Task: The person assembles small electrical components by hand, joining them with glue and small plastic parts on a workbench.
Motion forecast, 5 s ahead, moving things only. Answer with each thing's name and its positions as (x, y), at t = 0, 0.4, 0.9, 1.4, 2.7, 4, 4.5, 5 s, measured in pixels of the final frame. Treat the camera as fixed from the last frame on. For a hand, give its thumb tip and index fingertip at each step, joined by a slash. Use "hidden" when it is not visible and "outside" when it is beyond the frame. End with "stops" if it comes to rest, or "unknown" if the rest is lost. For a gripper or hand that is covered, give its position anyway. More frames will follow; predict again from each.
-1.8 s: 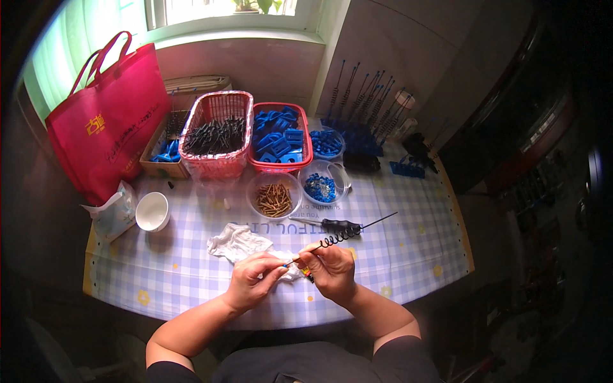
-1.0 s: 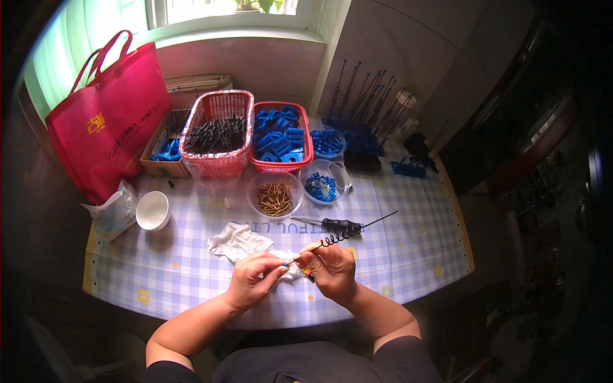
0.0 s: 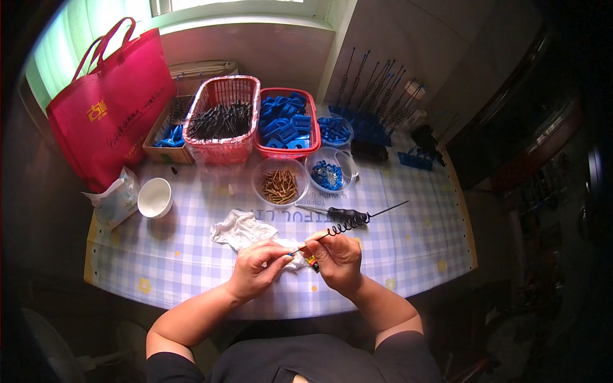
right hand: (306, 245)/(308, 244) (306, 245)/(308, 244) (306, 245)/(308, 244) (307, 245)/(309, 244) (313, 238)/(311, 238) (311, 241)/(312, 242) (310, 241)/(311, 242) (315, 235)/(312, 237)

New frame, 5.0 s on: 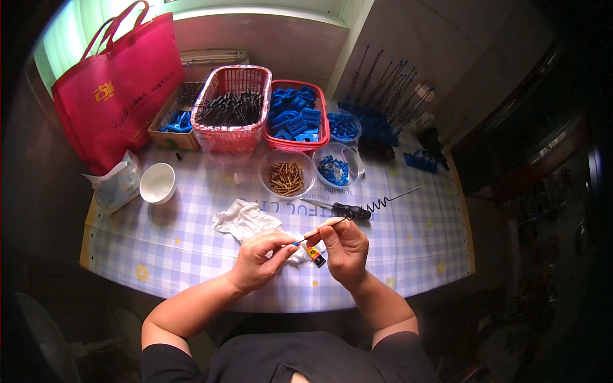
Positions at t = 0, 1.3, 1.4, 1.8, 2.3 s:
black coiled wire rod: (359, 213) (357, 226) stops
right hand: (321, 229)/(318, 231) (313, 241)/(312, 240) stops

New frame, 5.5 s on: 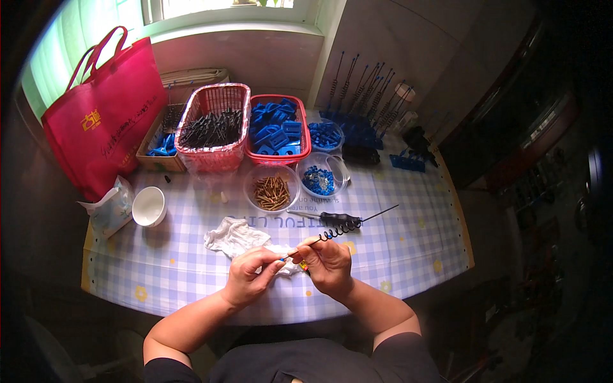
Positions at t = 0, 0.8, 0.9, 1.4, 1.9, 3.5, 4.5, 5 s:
black coiled wire rod: (340, 230) (340, 231) (339, 230) (341, 229) (340, 226) (343, 219) (330, 232) (330, 239)

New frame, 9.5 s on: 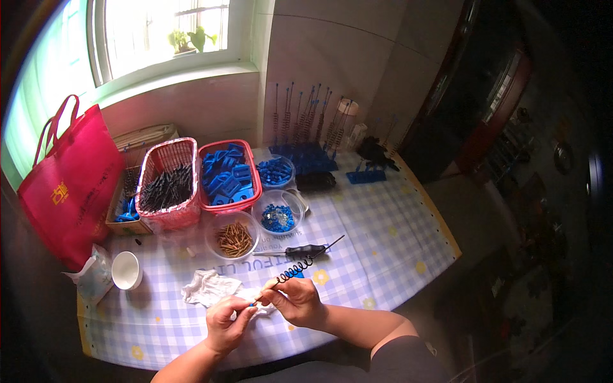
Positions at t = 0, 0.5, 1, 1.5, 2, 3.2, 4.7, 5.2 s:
black coiled wire rod: (296, 269) (295, 267) (298, 270) (302, 268) (309, 259) (307, 266) stops
right hand: (262, 296)/(264, 295) (261, 295)/(263, 293) (263, 296)/(264, 295) (268, 291)/(264, 293) (274, 284)/(272, 285) (270, 289)/(268, 290) stops

